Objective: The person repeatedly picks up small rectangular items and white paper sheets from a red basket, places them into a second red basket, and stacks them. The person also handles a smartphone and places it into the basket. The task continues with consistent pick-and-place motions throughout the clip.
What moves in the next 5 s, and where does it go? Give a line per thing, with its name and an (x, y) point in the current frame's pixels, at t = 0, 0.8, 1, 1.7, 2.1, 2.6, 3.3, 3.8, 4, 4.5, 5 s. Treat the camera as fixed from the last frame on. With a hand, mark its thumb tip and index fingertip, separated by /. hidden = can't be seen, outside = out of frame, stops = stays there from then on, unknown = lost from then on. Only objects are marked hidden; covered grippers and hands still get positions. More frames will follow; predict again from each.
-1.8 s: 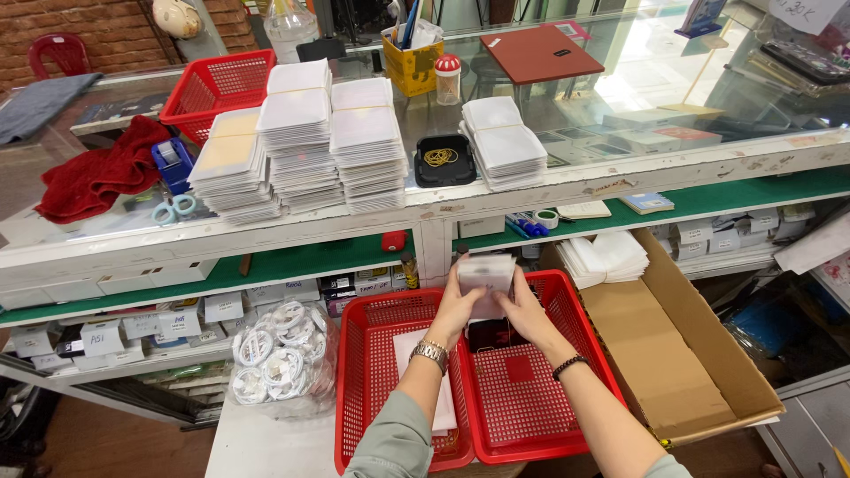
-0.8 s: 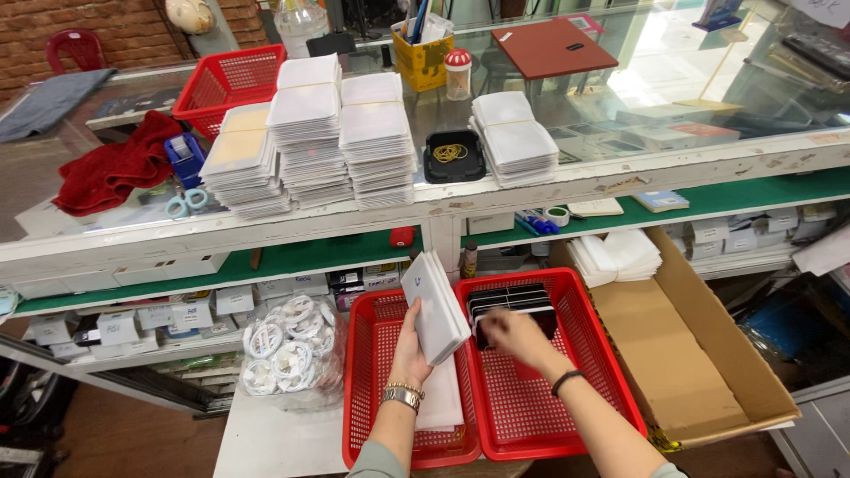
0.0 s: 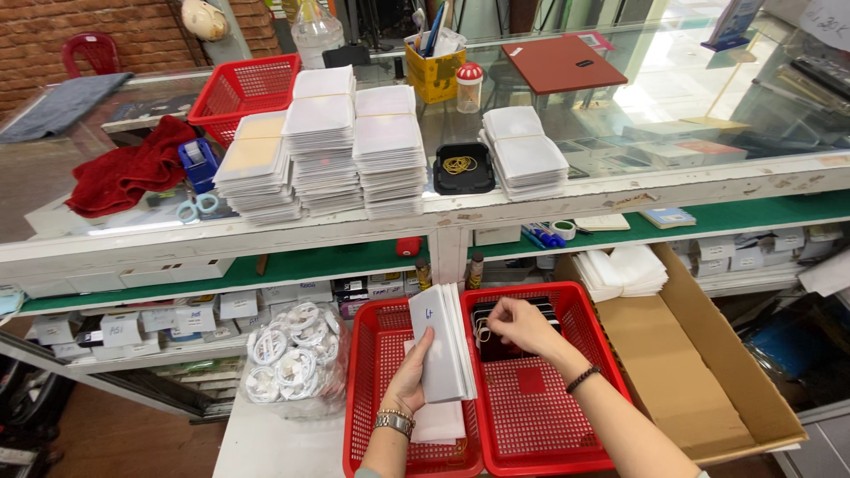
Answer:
bundle of white sleeved packets with blue mark: (442, 343) (434, 329) (455, 341) (478, 315) (546, 289) (590, 153) (580, 155) stops
thin rubber band: (482, 329) (484, 289) (493, 307) (481, 306) (549, 287) (590, 146) (577, 146) stops
stack of black screen protectors: (511, 345) (511, 345) (511, 345) (511, 345) (511, 345) (511, 345) (514, 340) (515, 344) (512, 343) (506, 329) (468, 365)
left hand: (431, 325)/(454, 330) (425, 312)/(442, 313) (461, 329)/(461, 321) (474, 304)/(470, 289) (541, 270)/(535, 262) (522, 252)/(519, 242) (492, 352)/(494, 320) (493, 365)/(499, 359) (496, 352)/(497, 339) (518, 339)/(524, 339) (483, 364)/(492, 356)
right hand: (488, 324)/(492, 326) (529, 264)/(494, 274) (514, 254)/(486, 273) (508, 298)/(506, 297) (562, 307)/(555, 290) (607, 146)/(611, 140) (521, 332)/(519, 311) (519, 352)/(516, 331) (516, 351)/(509, 336) (516, 317)/(524, 298) (491, 340)/(497, 343)

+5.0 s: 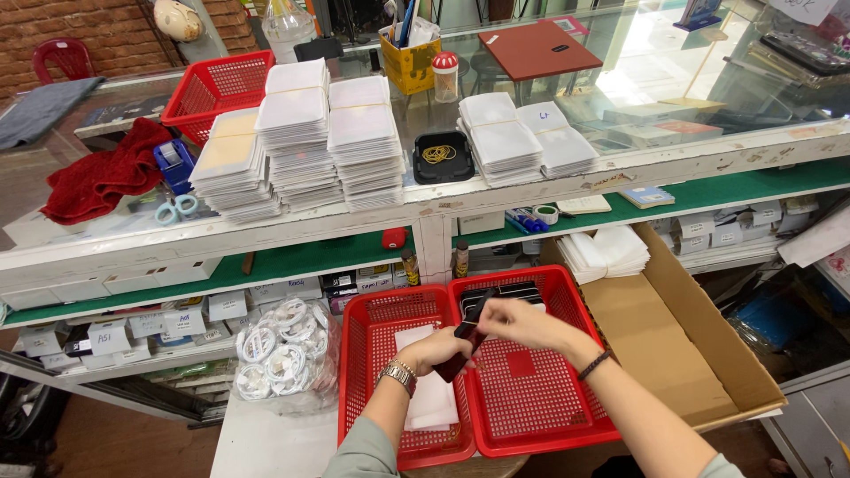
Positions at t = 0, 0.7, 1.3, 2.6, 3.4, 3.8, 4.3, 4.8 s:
stack of black screen protectors: (458, 352) (472, 335) (531, 384) (482, 342) (486, 387) stops
black screen protector: hidden hidden hidden (485, 338) (511, 341) (484, 266) (468, 291) (537, 330)
translucent white sleeve: (428, 382) (428, 382) (427, 377) (422, 353) (435, 354) (440, 358) (443, 358) (537, 332)
left hand: (474, 351)/(483, 342) (473, 332)/(488, 336) (422, 343)/(388, 335) (407, 321)/(411, 322) (433, 316)/(435, 316) (447, 323)/(448, 324) (448, 319)/(453, 323) (440, 315)/(433, 314)
right hand: (481, 327)/(487, 330) (484, 294)/(463, 319) (513, 355)/(508, 348) (483, 324)/(509, 310) (505, 309)/(512, 305) (504, 255)/(507, 240) (480, 277)/(486, 244) (538, 291)/(521, 279)

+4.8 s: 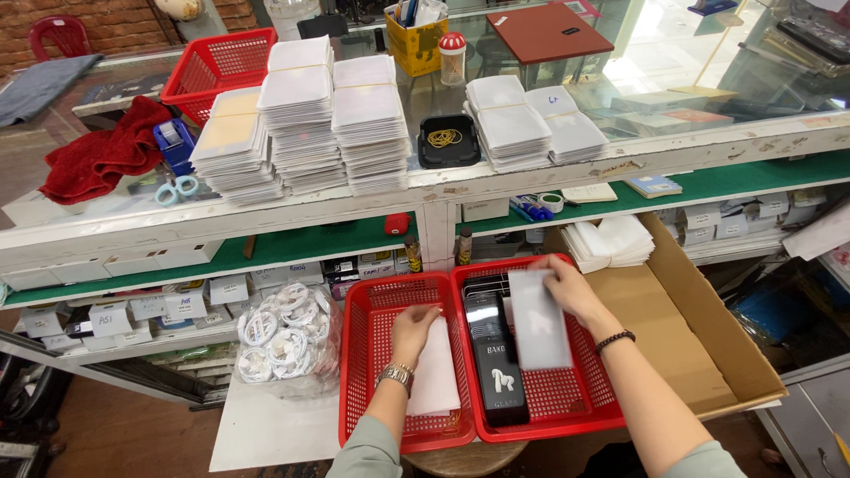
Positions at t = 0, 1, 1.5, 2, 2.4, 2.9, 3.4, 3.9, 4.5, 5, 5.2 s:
black screen protector: (539, 319) (551, 371) (551, 371) (551, 371) hidden hidden hidden hidden hidden hidden hidden
translucent white sleeve: (539, 320) (551, 371) (551, 371) (551, 371) hidden hidden hidden hidden hidden hidden hidden
black screen protector: (498, 374) (512, 315) (472, 257) (445, 331) (550, 360) (549, 370) stops
translucent white sleeve: (433, 368) (423, 331) (432, 331) (445, 329) (550, 360) (549, 370) stops
black screen protector: hidden (503, 376) (503, 376) (503, 376) (503, 376) (503, 373) (500, 244) (493, 247) (487, 283) (481, 243) (483, 251)
translucent white sleeve: hidden hidden hidden (431, 380) (431, 380) (423, 357) (434, 331) (433, 322) (420, 311) (444, 320) (443, 334)
left hand: (442, 302)/(435, 301) (431, 304)/(430, 303) (443, 305)/(447, 306) (450, 289)/(452, 290) (431, 330)/(409, 332) (411, 338)/(404, 340) (437, 312)/(440, 311) (429, 305)/(432, 300) (425, 289)/(429, 289) (456, 312)/(459, 309) (449, 309)/(459, 313)
right hand: (541, 280)/(524, 268) (504, 285)/(514, 280) (500, 238)/(499, 231) (459, 299)/(453, 282) (548, 317)/(533, 296) (487, 350)/(514, 341) (530, 232)/(532, 223) (522, 226)/(522, 221) (502, 255)/(501, 237) (518, 223)/(517, 210) (513, 229)/(513, 216)

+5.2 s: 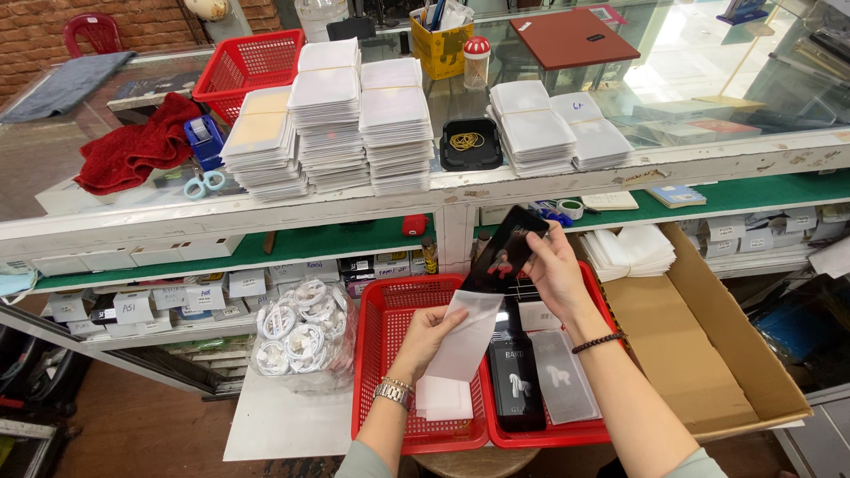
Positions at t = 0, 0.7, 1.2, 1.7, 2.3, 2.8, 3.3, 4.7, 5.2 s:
black screen protector: (503, 255) (525, 321) (562, 368) (567, 377) (567, 377) (567, 377) (567, 377) hidden hidden
translucent white sleeve: (464, 336) (526, 319) (562, 367) (567, 377) (567, 377) (567, 377) (567, 377) hidden hidden
black screen protector: (517, 382) (517, 382) (517, 382) (536, 373) (510, 251) (507, 255) (501, 320) (565, 383) (565, 383)
translucent white sleeve: (444, 397) (444, 397) (444, 397) (442, 334) (477, 317) (466, 329) (502, 319) (565, 383) (565, 383)
black screen protector: hidden hidden hidden hidden (516, 385) (516, 385) (516, 385) (508, 246) (514, 243)
translucent white sleeve: hidden hidden hidden hidden (447, 388) (447, 388) (447, 388) (466, 312) (465, 309)
left hand: (464, 312)/(473, 316) (478, 291)/(478, 290) (439, 346)/(417, 340) (443, 311)/(444, 316) (479, 321)/(480, 318) (470, 305)/(475, 310) (478, 279)/(479, 286) (465, 310)/(465, 307) (463, 305)/(466, 303)
right hand: (531, 234)/(531, 221) (531, 289)/(528, 278) (522, 334)/(541, 328) (524, 341)/(535, 325) (542, 241)/(539, 229) (530, 242)/(532, 224) (521, 284)/(511, 273) (539, 237)/(536, 224) (549, 234)/(547, 220)

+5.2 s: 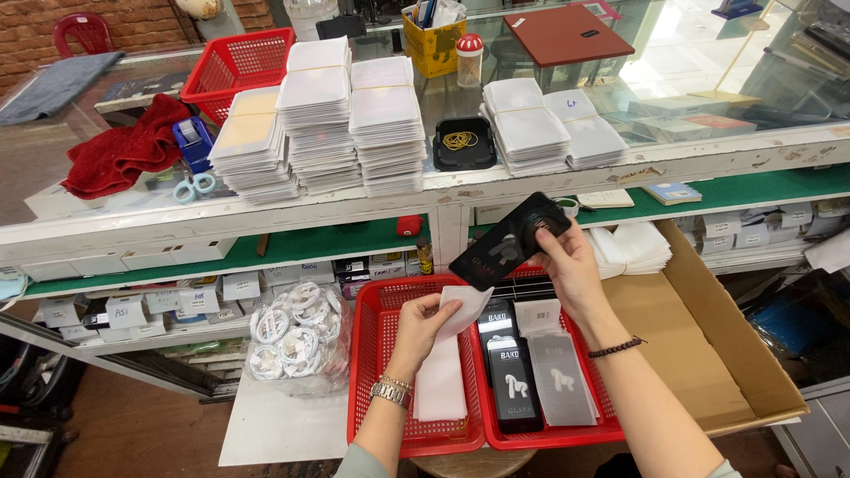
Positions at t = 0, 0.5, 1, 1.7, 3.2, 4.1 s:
black screen protector: (509, 243) (483, 277) (545, 323) (561, 382) (561, 382) hidden
translucent white sleeve: (461, 309) (463, 338) (545, 322) (561, 382) (561, 382) hidden
black screen protector: (513, 381) (513, 381) (513, 381) (515, 377) (483, 321) (561, 371)
translucent white sleeve: (440, 384) (440, 384) (440, 384) (430, 361) (473, 365) (562, 370)
left hand: (459, 305)/(462, 303) (466, 298)/(472, 301) (442, 298)/(426, 296) (420, 325)/(415, 333) (473, 308)/(479, 304) (431, 341)/(412, 339)
right hand: (545, 232)/(543, 219) (497, 261)/(498, 232) (550, 282)/(543, 269) (499, 346)/(529, 331) (502, 284)/(495, 267) (549, 319)/(542, 298)

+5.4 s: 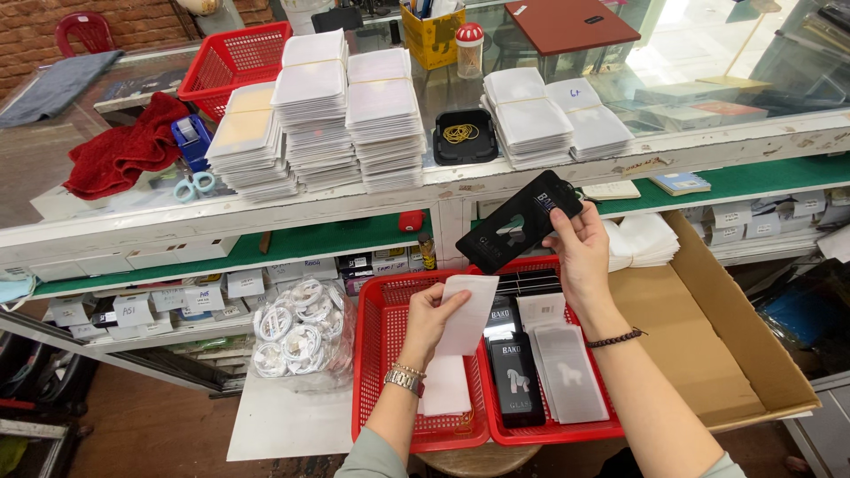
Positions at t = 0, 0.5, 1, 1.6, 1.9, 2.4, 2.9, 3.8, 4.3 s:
black screen protector: (519, 223) (501, 242) (470, 332) (572, 365) (571, 373) (571, 373) (571, 373) (571, 373) hidden
translucent white sleeve: (464, 315) (462, 322) (470, 330) (572, 365) (571, 373) (571, 373) (571, 373) (571, 373) hidden
black screen protector: (515, 378) (515, 378) (515, 378) (515, 378) (515, 374) (523, 246) (497, 239) (500, 310) (569, 375)
translucent white sleeve: (445, 386) (445, 386) (445, 386) (445, 386) (445, 361) (440, 319) (453, 322) (500, 309) (569, 375)
left hand: (468, 293)/(469, 294) (465, 296)/(470, 295) (474, 282)/(477, 284) (440, 331)/(420, 328) (431, 331)/(420, 333) (442, 301)/(442, 302) (451, 298)/(457, 295) (466, 273)/(469, 272) (431, 320)/(404, 318)
right hand: (557, 211)/(561, 206) (533, 223)/(537, 210) (486, 288)/(489, 272) (543, 326)/(549, 313) (500, 356)/(530, 348) (551, 238)/(557, 226) (528, 228)/(532, 215) (517, 276)/(512, 268) (517, 332)/(541, 332)

